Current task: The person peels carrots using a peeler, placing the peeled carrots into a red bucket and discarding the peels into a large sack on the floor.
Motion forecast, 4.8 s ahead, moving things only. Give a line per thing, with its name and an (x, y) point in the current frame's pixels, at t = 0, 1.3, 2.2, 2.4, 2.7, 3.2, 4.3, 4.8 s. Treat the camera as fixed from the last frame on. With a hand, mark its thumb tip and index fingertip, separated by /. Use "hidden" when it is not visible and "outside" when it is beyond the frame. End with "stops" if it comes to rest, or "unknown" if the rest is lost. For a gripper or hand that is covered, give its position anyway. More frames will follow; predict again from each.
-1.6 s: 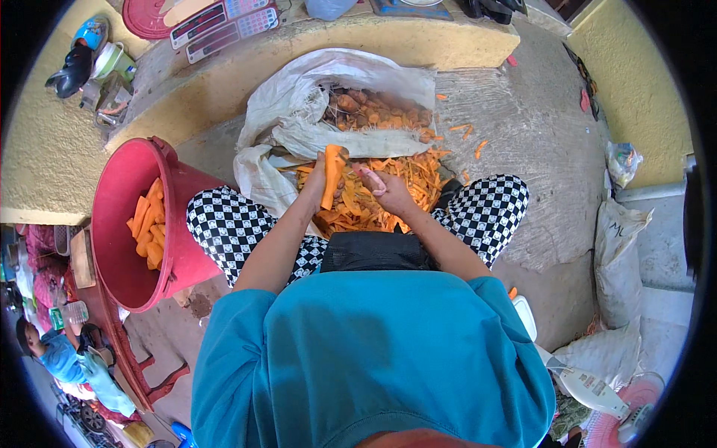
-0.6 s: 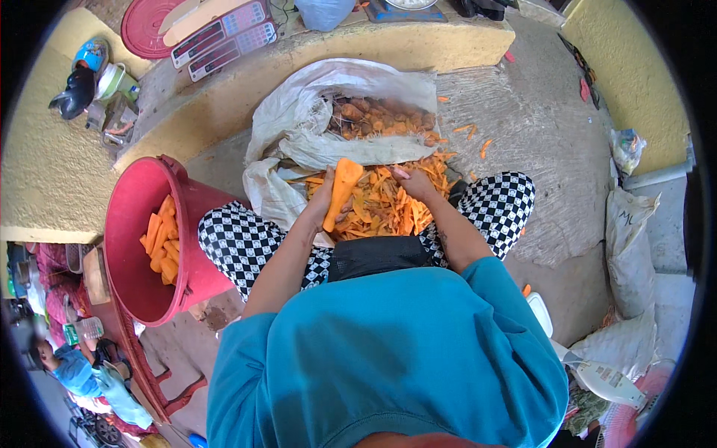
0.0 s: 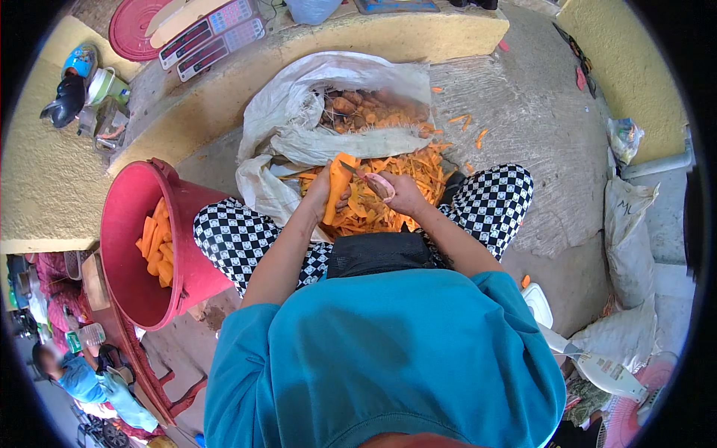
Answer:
peeled orange carrot: (338, 185) (348, 180) (343, 168) (344, 172) (340, 174) (345, 167) (337, 170) (338, 170)
pink vegetable peeler: (381, 185) (385, 173) (373, 191) (372, 188) (403, 151) (378, 180) (381, 178) (387, 163)
small knife with red handle: (353, 170) hidden (349, 174) (350, 171) (353, 168) (358, 163) (372, 170) (365, 166)
left hand: (331, 159)/(355, 174) (335, 165)/(350, 181) (341, 185)/(331, 173) (341, 188)/(331, 176) (340, 189)/(332, 175) (344, 179)/(339, 163) (328, 148)/(345, 165) (320, 149)/(345, 160)
right hand: (374, 198)/(368, 175) (380, 183)/(384, 174) (366, 193)/(377, 185) (367, 189)/(379, 185) (397, 156)/(400, 158) (374, 183)/(370, 174) (372, 176)/(379, 187) (376, 165)/(376, 171)

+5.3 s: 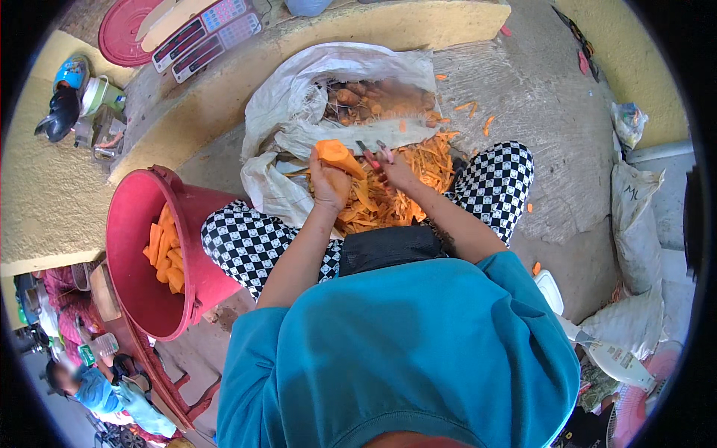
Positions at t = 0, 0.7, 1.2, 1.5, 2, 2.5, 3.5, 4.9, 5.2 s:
peeled orange carrot: (339, 158) (358, 168) (362, 171) (363, 173) (365, 177) (364, 174) (371, 176) (357, 176) (359, 174)
pink vegetable peeler: (387, 153) (400, 132) (368, 169) (376, 169) (376, 166) (376, 162) hidden (370, 182) (367, 180)
small knife with red handle: (370, 157) (384, 174) stops
left hand: (311, 148)/(340, 143) (353, 156)/(373, 160) (351, 158)/(369, 156) (355, 161)/(371, 159) (355, 161)/(377, 166) (355, 155)/(376, 161) (358, 167)/(376, 170) (352, 162)/(366, 162) (352, 161)/(366, 160)
right hand: (375, 155)/(375, 158) (393, 138)/(399, 126) (365, 147)/(378, 155) (372, 146)/(383, 152) (394, 120)/(401, 130) (371, 142)/(385, 149) (413, 114)/(424, 122) (368, 155)/(383, 161) (366, 155)/(383, 163)

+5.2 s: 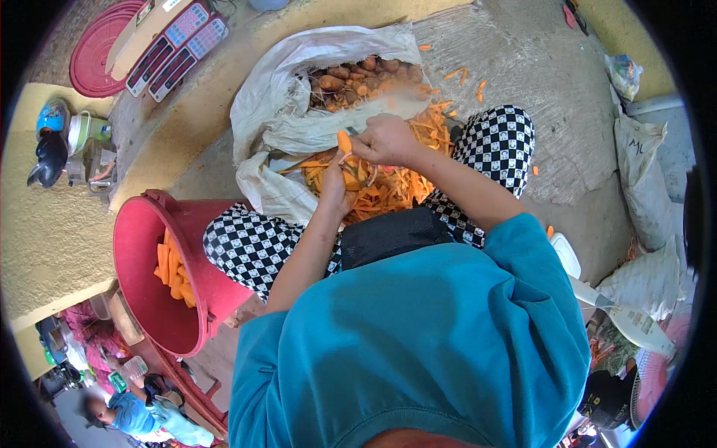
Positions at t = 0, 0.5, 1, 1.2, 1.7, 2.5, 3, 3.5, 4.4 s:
peeled orange carrot: (351, 162) (354, 162) (357, 172) (353, 172) (348, 174) (345, 156) (330, 147) (338, 146) (356, 160)
pink vegetable peeler: (358, 168) (364, 169) (369, 171) (366, 156) (368, 159) (370, 135) (370, 123) (374, 120) (365, 145)
left hand: (341, 150)/(355, 147) (342, 149)/(361, 147) (347, 150)/(363, 150) (341, 151)/(357, 153) (342, 150)/(360, 149) (337, 147)/(357, 146) (351, 153)/(338, 137) (290, 148)/(330, 132) (370, 169)/(363, 150)
right hand: (353, 143)/(373, 148) (376, 115)/(385, 123) (360, 148)/(375, 153) (359, 130)/(372, 138) (361, 133)/(372, 141) (387, 94)/(384, 95) (372, 118)/(385, 122) (365, 143)/(360, 120) (360, 119)/(374, 127)

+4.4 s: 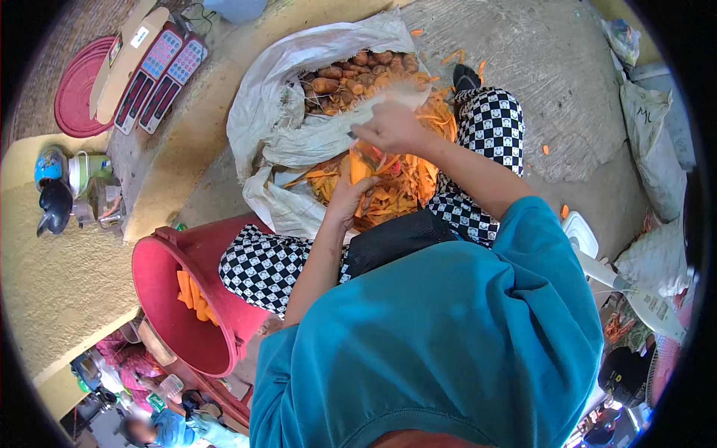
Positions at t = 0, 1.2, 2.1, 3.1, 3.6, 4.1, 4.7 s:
peeled orange carrot: (360, 170) (353, 178) (356, 181) (346, 180) (351, 183) (346, 174) (162, 237)
pink vegetable peeler: (367, 155) hidden (394, 115) (362, 140) hidden hidden (374, 135)
left hand: (375, 179)/(366, 158) (363, 193)/(363, 189) (369, 209)/(363, 176) (325, 165)/(356, 171) (335, 169)/(366, 167) (357, 174)/(348, 149) (178, 221)/(150, 233)
right hand: (358, 129)/(374, 133) (364, 118)/(381, 118) (385, 102)/(394, 103) (354, 115)/(373, 125) (407, 91)/(419, 96) (379, 96)/(375, 78) (392, 132)/(395, 128)

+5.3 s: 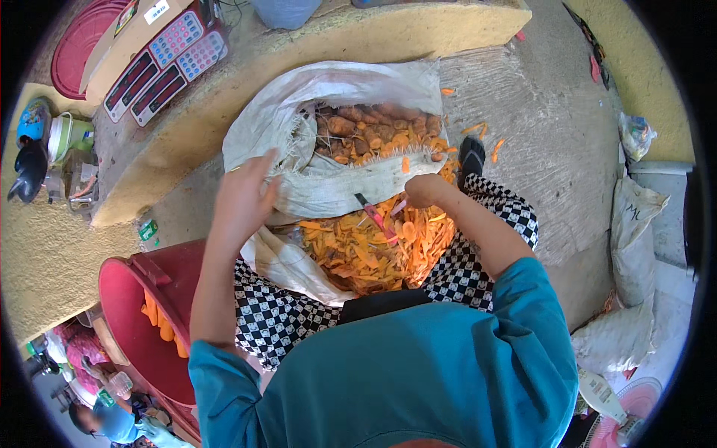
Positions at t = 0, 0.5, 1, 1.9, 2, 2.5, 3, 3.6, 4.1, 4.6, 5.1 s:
pink vegetable peeler: (399, 207) (416, 201) (402, 232) (406, 203) (398, 200) (400, 204) (400, 208) (398, 208) (403, 195) (396, 190) (414, 128)
white woven sack of carrots: (334, 137) (333, 138) (331, 142) (330, 141) (320, 143) (335, 145) (344, 142) (339, 133) (342, 135) (336, 140) (337, 132)
left hand: (274, 180)/(274, 152) (360, 198)/(358, 195) (363, 222)/(370, 213) (283, 108)/(283, 105) (272, 111)/(274, 104) (290, 120)/(285, 122) (321, 133)/(332, 128) (349, 115)/(362, 107) (332, 89)/(342, 72) (345, 206)/(349, 197) (395, 151)/(374, 144)
right hand: (412, 203)/(417, 198) (434, 200)/(437, 199) (410, 231)/(415, 227) (426, 211)/(431, 208) (419, 208)/(421, 204) (418, 214)/(424, 212) (410, 215)/(412, 211) (413, 219)/(417, 220) (419, 208)/(420, 207) (412, 205)/(415, 200) (423, 151)/(427, 148)

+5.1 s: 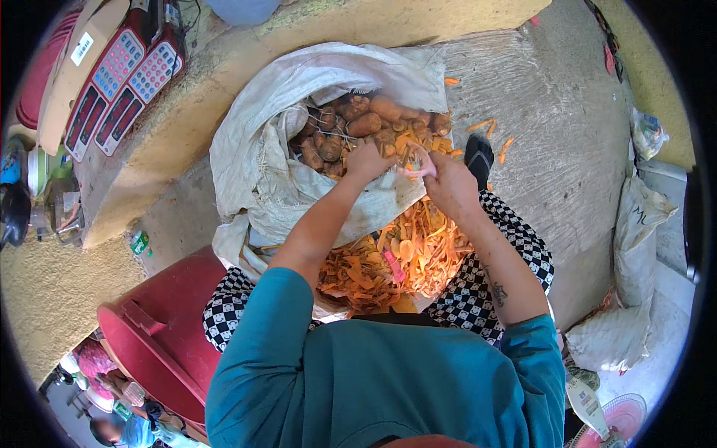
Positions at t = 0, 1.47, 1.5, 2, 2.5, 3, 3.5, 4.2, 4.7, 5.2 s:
pink vegetable peeler: (419, 164) (362, 280) stops
small knife with red handle: (392, 263) (392, 263) (392, 263) (395, 239) (426, 249) (407, 272) (362, 330) stops
unpeeled brownish carrot: hidden (287, 276) (287, 284) (308, 277) (328, 271) (336, 266) (341, 266) (343, 273) (343, 274) (335, 279)
left hand: (394, 158)/(371, 148) (265, 271)/(294, 264) (266, 280)/(294, 273) (292, 269)/(312, 262) (317, 259)/(335, 255) (320, 257)/(342, 256) (324, 256)/(348, 255) (329, 263)/(350, 261) (331, 265)/(353, 264) (322, 270)/(344, 269)
right hand: (427, 172)/(432, 167) (380, 234)/(385, 224) (385, 230)/(391, 221) (391, 241)/(400, 236) (411, 235)/(414, 231) (406, 257)/(402, 238) (373, 319)/(370, 299) (374, 316)/(374, 299) (371, 322)/(366, 304) (367, 320)/(363, 301)

